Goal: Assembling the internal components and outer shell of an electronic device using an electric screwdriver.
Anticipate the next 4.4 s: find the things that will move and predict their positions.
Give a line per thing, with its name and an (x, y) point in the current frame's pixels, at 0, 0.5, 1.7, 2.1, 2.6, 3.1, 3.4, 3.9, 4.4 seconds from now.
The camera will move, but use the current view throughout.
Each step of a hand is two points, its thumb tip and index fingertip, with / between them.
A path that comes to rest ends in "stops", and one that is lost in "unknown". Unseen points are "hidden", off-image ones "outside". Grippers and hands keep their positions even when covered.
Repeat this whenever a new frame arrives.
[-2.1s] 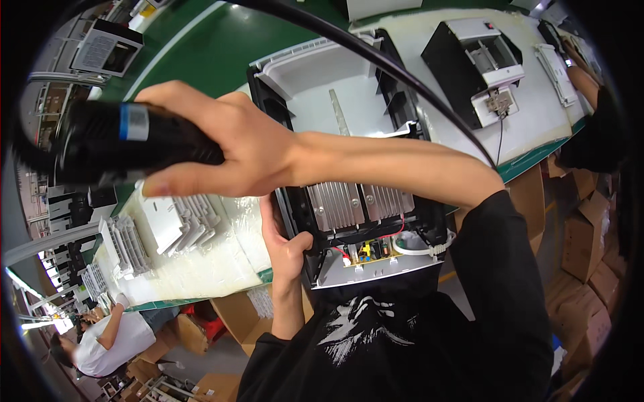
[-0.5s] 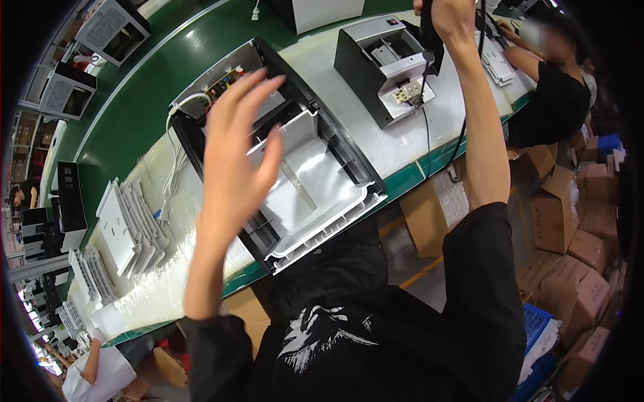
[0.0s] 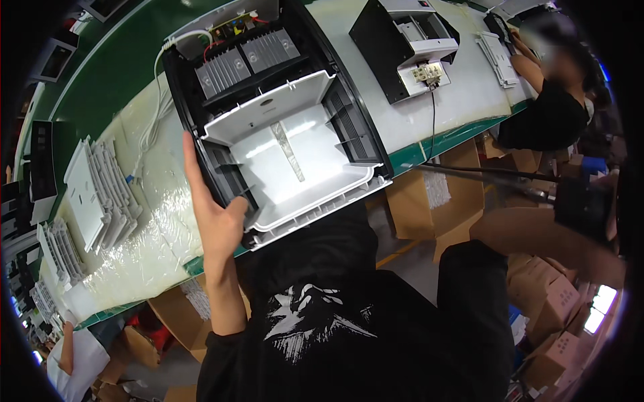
black electric screwdriver: hidden hidden (499, 199) (498, 199) (501, 198) (499, 188) (485, 201) (497, 189) (573, 189)

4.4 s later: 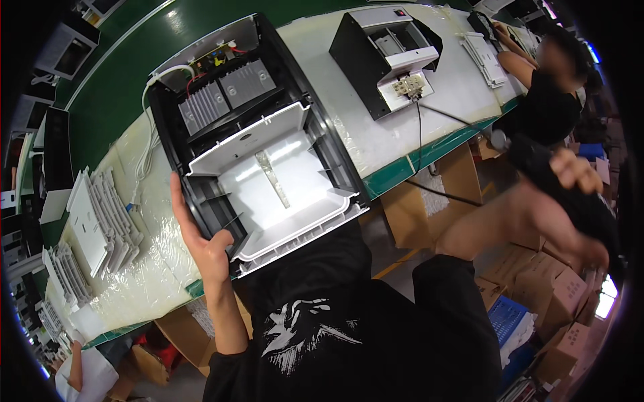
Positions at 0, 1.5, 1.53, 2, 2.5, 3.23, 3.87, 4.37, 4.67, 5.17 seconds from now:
black electric screwdriver: (563, 191) (587, 256) (576, 271) (445, 357) (313, 346) (277, 334) (260, 332) (533, 198) (470, 94) (442, 85)
black and white device housing: (254, 146) (289, 134) (283, 136) (292, 133) (293, 134) (301, 130) (305, 125) (283, 139) (279, 137) (267, 140)
left hand: (225, 237)/(178, 172) (253, 220)/(200, 168) (253, 219)/(201, 169) (258, 220)/(210, 171) (257, 223)/(210, 174) (259, 221)/(214, 175) (262, 219)/(217, 173) (244, 233)/(203, 175) (248, 231)/(201, 180) (167, 164)/(153, 147)

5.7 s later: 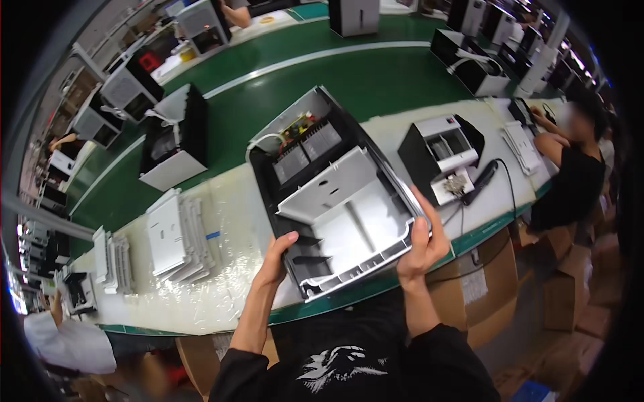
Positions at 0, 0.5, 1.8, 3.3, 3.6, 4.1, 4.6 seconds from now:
black and white device housing: (332, 191) (282, 58) (305, 93) stops
black and white device housing: (174, 139) (174, 139) (184, 133) (259, 197) (290, 243) (296, 236) (292, 236)
bundled white power cord: (164, 123) (164, 123) (164, 123) (164, 123) (164, 123) (291, 192) (432, 231)
left hand: (291, 233)/(300, 223) (302, 91)/(336, 80) (172, 143)/(163, 140) (233, 263)/(218, 242) (269, 327)/(245, 294) (276, 313)/(255, 278) (375, 279)/(374, 261)
right hand: (422, 219)/(412, 193) (252, 61)/(244, 22) (317, 193)/(325, 174) (337, 222)/(325, 203) (368, 210)/(363, 219) (304, 196)/(291, 179) (486, 228)/(484, 178)

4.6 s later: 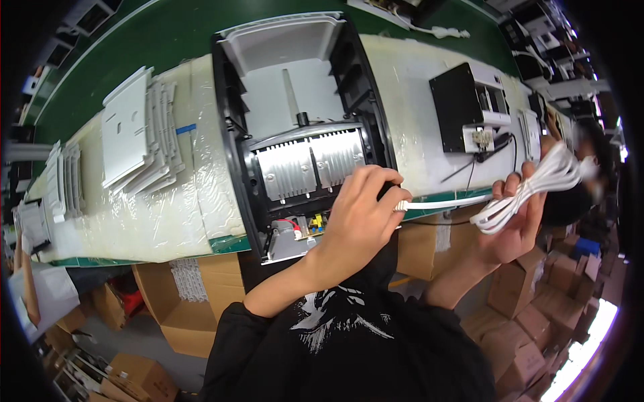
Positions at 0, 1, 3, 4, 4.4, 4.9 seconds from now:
white plastic divider panel: (126, 128) (126, 128) (301, 188) (315, 97) (322, 106) (324, 103)
bundled white power cord: (531, 186) (414, 215) (411, 223) stops
left hand: (401, 211)/(408, 189) (367, 220)/(374, 206) (203, 230)/(292, 144) (232, 115)/(238, 99) (262, 115)/(269, 81) (285, 118)/(309, 94)
right hand: (537, 200)/(542, 152) (388, 222)/(403, 233) (387, 168)/(410, 112) (361, 104)/(367, 81) (432, 115)/(449, 89) (499, 136)/(504, 149)

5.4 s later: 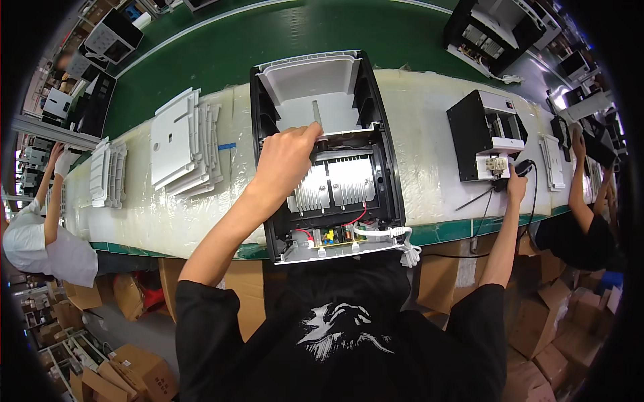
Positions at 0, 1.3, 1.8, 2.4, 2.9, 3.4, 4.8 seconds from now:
black electric screwdriver: (515, 174) (578, 217) (535, 113) (560, 362) (504, 326) (485, 328) (577, 296)
black and white device housing: (326, 159) (355, 162) (355, 164) (354, 168) (356, 171) (357, 172) (361, 168)
white plastic divider panel: (327, 134) (359, 141) stops
left hand: (304, 140)/(313, 133) (292, 206)/(275, 147) (298, 203)/(282, 144) (303, 199)/(288, 142) (306, 200)/(290, 143) (304, 202)/(289, 145) (300, 205)/(283, 145)
right hand: (509, 163)/(520, 180) (591, 250)/(578, 188) (562, 79)/(550, 88) unknown

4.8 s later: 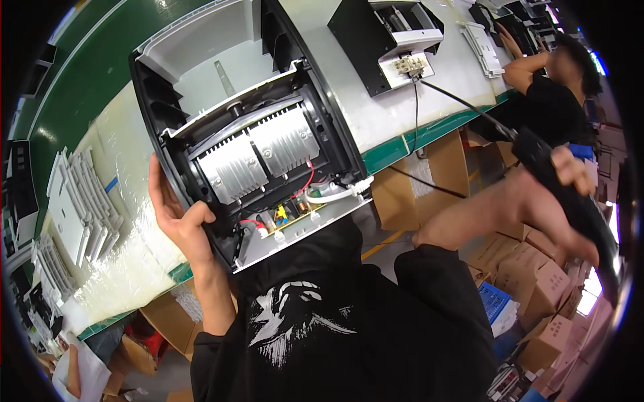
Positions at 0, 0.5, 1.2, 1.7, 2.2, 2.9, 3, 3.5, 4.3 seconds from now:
black electric screwdriver: (563, 191) (539, 97) (563, 139) (474, 338) (325, 342) (292, 344) (282, 345) (287, 349) (565, 190)
black and white device housing: (250, 131) (244, 133) (244, 135) (251, 140) (239, 148) (232, 146) (231, 148) (234, 143) (252, 133)
left hand: (204, 208)/(156, 154) (200, 216)/(152, 159) (211, 206)/(162, 154) (217, 197)/(169, 148) (220, 195)/(173, 146) (231, 193)/(186, 147) (231, 194)/(186, 150) (229, 189)/(182, 142) (210, 207)/(166, 155)
right hand: (579, 275)/(579, 187) (583, 155)/(541, 82) unknown

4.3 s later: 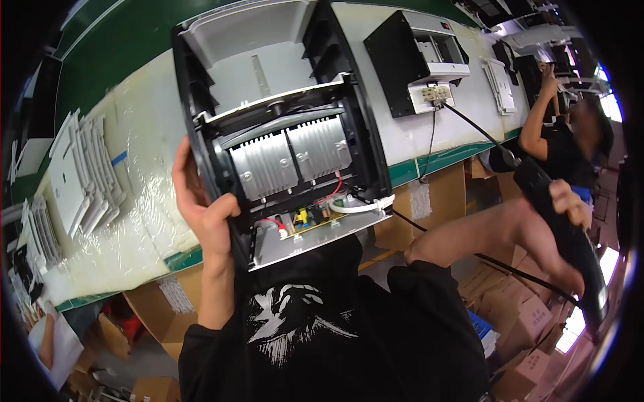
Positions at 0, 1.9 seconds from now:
black electric screwdriver: (562, 226) (536, 45)

